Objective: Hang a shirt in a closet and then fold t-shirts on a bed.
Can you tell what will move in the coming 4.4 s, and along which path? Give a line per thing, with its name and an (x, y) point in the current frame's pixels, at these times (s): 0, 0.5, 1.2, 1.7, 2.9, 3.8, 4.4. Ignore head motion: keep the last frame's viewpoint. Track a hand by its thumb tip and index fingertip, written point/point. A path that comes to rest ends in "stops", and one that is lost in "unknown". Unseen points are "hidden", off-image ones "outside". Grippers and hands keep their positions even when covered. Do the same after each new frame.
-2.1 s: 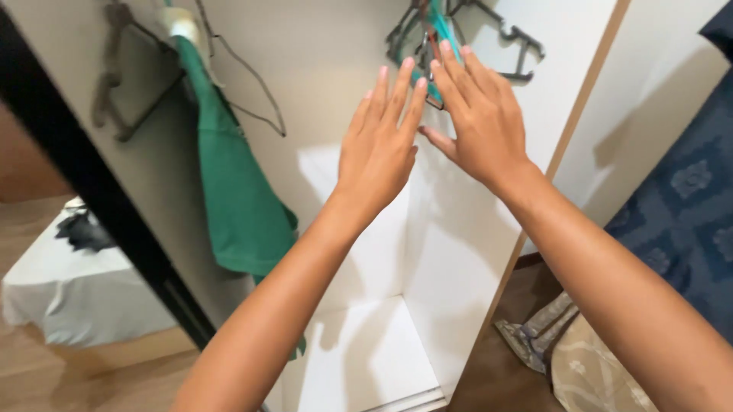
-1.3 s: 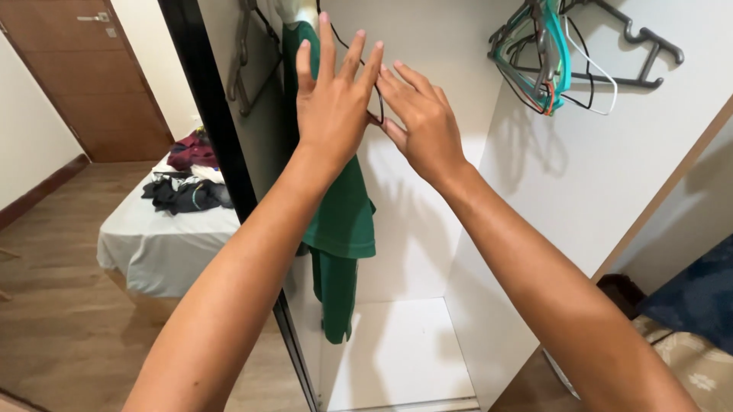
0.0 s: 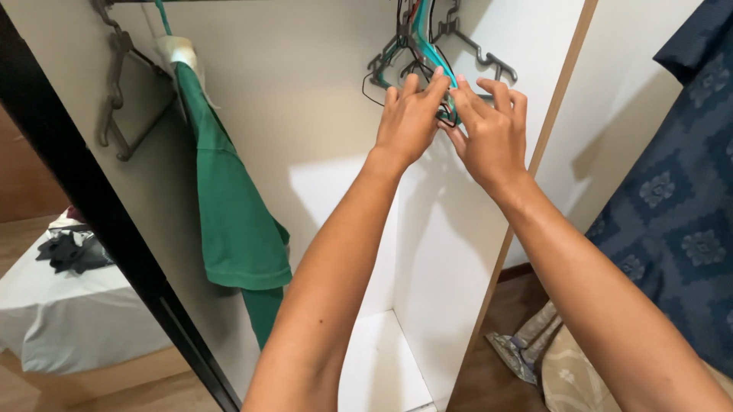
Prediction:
green polo shirt: (238, 206) (238, 206) (238, 206) (226, 253) (177, 228) stops
thin black wire hanger: (395, 78) (314, 135) stops
gray plastic hanger: (129, 97) (129, 97) (129, 97) (129, 97) (129, 97) (62, 126) (79, 135)
left hand: (434, 119)/(446, 87) (371, 159)/(375, 100) (134, 187)/(118, 137) (198, 130)/(170, 79) (121, 175)/(97, 125) (64, 197)/(15, 145) (68, 188)/(33, 140)
right hand: (445, 125)/(452, 88) (398, 156)/(401, 118) (194, 197)/(176, 148) (207, 138)/(206, 115) (183, 209)/(153, 161) (81, 187)/(23, 149) (87, 176)/(35, 140)

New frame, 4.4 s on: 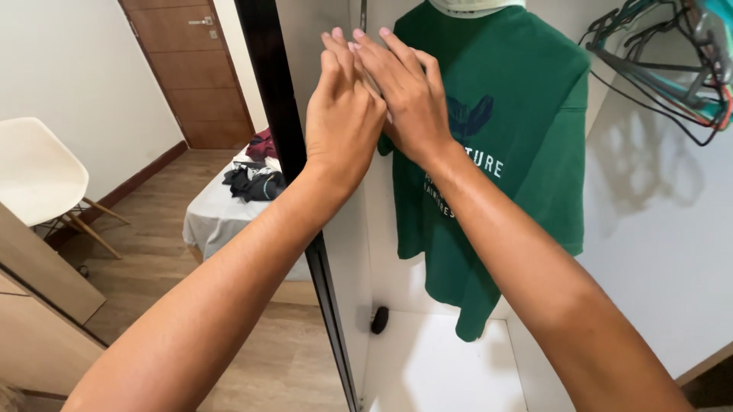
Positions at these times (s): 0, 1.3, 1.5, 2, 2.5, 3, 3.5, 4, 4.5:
gray plastic hanger: (364, 51) (456, 103) (496, 121) outside outside hidden outside outside (606, 55)
left hand: (353, 95)/(348, 46) (427, 160)/(447, 60) (480, 155)/(524, 70) (697, 106)/outside unknown
right hand: (369, 89)/(356, 45) (464, 173)/(474, 129) (520, 194)/(540, 149) outside unknown

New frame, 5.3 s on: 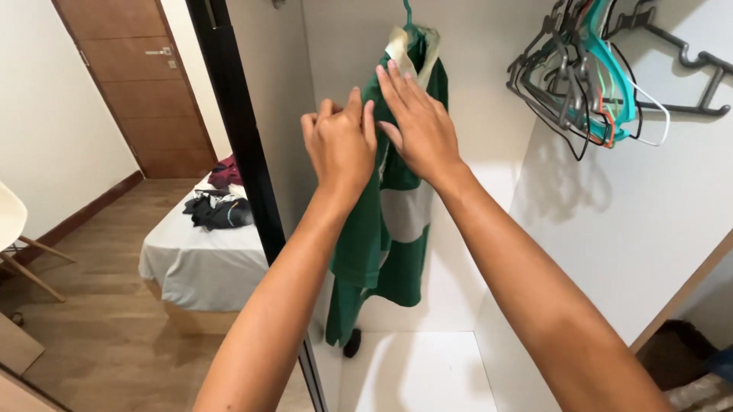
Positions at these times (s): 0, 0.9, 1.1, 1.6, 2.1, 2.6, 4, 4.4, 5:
green polo shirt: (384, 195) (339, 218) (343, 218) (337, 181) (337, 181) (337, 181) hidden hidden hidden
left hand: (371, 105)/(359, 91) (321, 119)/(311, 94) (326, 123)/(321, 82) (421, 157)/(424, 104) (616, 195)/(645, 133) outside outside unknown
right hand: (381, 127)/(380, 67) (340, 127)/(320, 73) (347, 133)/(334, 78) (458, 160)/(467, 101) (680, 224)/outside outside unknown

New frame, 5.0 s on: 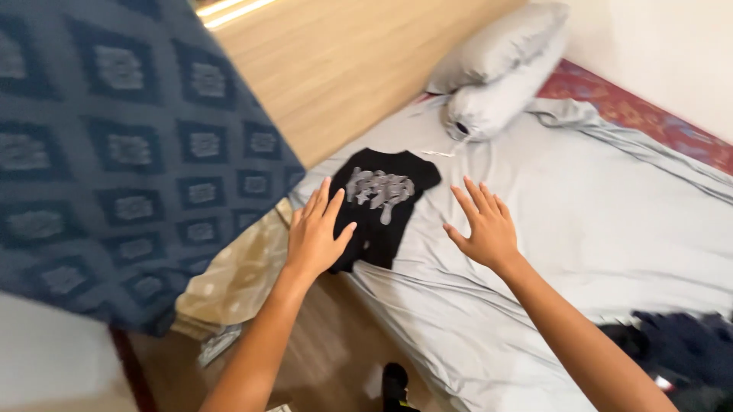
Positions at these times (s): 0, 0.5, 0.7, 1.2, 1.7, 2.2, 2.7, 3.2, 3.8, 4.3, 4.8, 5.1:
left hand: (353, 225)/(340, 189) (428, 245)/(427, 209) (439, 265)/(443, 229) (454, 333)/(468, 298) (494, 406)/(513, 374) outside/(537, 411) outside/(514, 410) outside/(497, 406) outside outside outside outside
right hand: (446, 227)/(454, 186) (523, 283)/(550, 246) (538, 321)/(573, 289) outside outside outside outside outside outside outside outside outside

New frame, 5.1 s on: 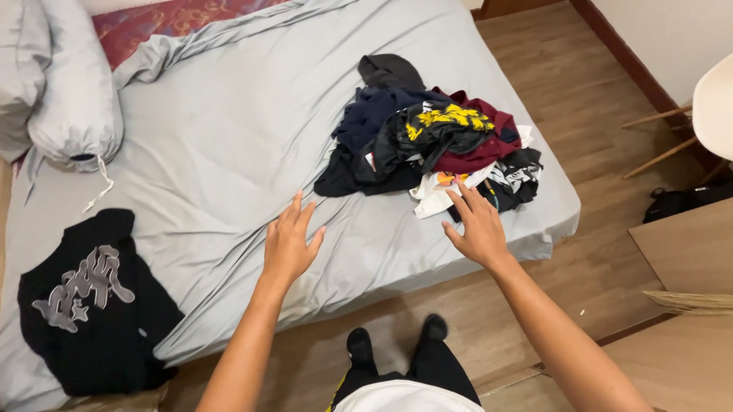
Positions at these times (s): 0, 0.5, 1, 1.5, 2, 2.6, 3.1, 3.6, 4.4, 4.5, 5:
black t-shirt with bold white print: (515, 175) (515, 175) (515, 175) (515, 175) (517, 172) (537, 162) (544, 169) (474, 175) (316, 227) (311, 226) (301, 218)
left hand: (322, 230)/(312, 202) (421, 205)/(415, 181) (502, 196)/(494, 178) (527, 190)/(517, 177) (531, 186)/(520, 171) (530, 160)/(534, 140) (548, 151)/(556, 132) (464, 166)/(470, 145) (273, 242)/(269, 239) (275, 244)/(272, 245) (310, 242)/(287, 233)
right hand: (445, 225)/(450, 191) (534, 208)/(543, 178) (563, 195)/(567, 173) (539, 181)/(539, 162) (541, 172)/(535, 161) (584, 140)/(580, 126) (595, 148)/(589, 133) (518, 156)/(510, 141) (328, 189)/(313, 182) (311, 195)/(296, 189) (297, 196)/(280, 186)

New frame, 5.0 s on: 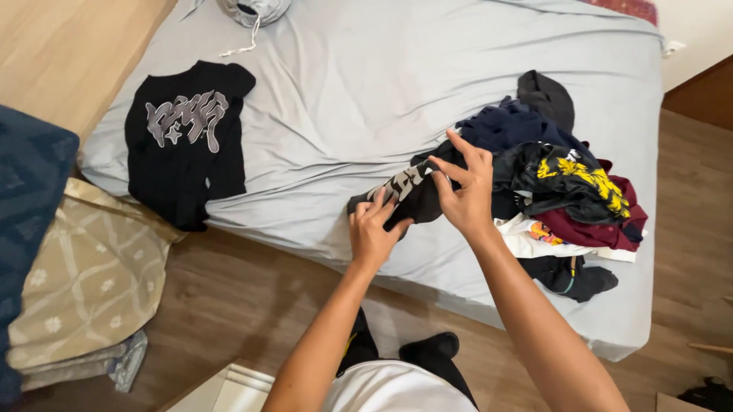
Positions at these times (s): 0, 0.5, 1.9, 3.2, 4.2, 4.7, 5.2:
black t-shirt with bold white print: (410, 192) (425, 216) (468, 243) (340, 204) (319, 207) (308, 209) (294, 242)
left hand: (409, 222)/(395, 200) (394, 207)/(397, 193) (448, 226)/(444, 220) (281, 162)/(284, 144) (271, 163)/(279, 149) (231, 165)/(237, 150) (290, 198)/(295, 188)
right hand: (437, 175)/(430, 157) (475, 196)/(473, 183) (512, 243)/(511, 230) (416, 181)/(409, 166) (373, 187)/(379, 173) (383, 177)/(382, 162) (298, 217)/(306, 187)

